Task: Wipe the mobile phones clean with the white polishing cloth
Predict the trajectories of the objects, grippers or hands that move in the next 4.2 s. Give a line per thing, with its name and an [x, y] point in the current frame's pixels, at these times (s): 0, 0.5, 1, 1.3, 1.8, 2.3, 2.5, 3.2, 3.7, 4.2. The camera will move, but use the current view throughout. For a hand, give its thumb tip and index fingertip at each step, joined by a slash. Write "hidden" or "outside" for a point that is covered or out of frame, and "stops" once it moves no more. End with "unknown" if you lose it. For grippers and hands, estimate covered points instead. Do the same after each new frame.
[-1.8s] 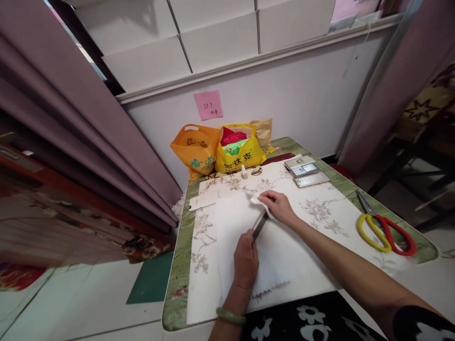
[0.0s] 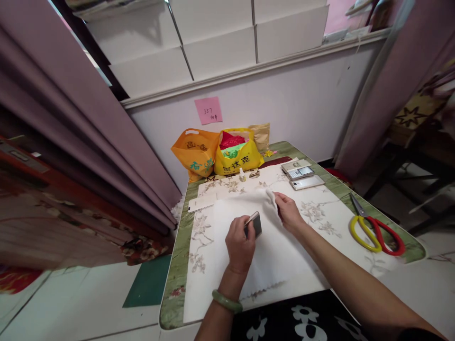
smartphone with black screen: [255, 224] [256, 222] [252, 227] [250, 230] [245, 241] [248, 238] [249, 235] [253, 232] [256, 234] hidden
white polishing cloth: [269, 242] [271, 250] [268, 241] [271, 242] [261, 221] [269, 225] [270, 223] [271, 249] [275, 244] [274, 235]
left hand: [250, 223]/[252, 220] [259, 227]/[257, 227] unknown
right hand: [273, 193]/[269, 199] [261, 205]/[262, 211] [272, 197]/[271, 201] [272, 197]/[272, 202] [253, 243]/[245, 229] [245, 252]/[242, 220] [246, 246]/[240, 221] [254, 223]/[254, 200] [267, 203]/[269, 218] [235, 240]/[235, 220]

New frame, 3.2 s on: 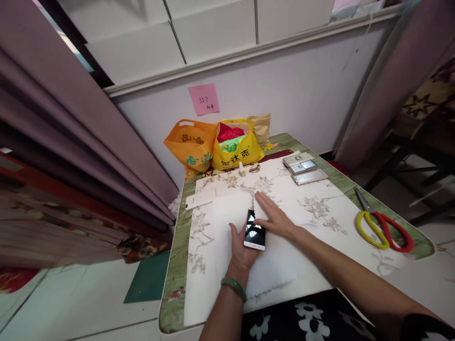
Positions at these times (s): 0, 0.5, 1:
white polishing cloth: [274, 248] [279, 244] [277, 233]
right hand: [255, 221]/[255, 196] [270, 201]/[271, 216] [236, 240]/[235, 219]

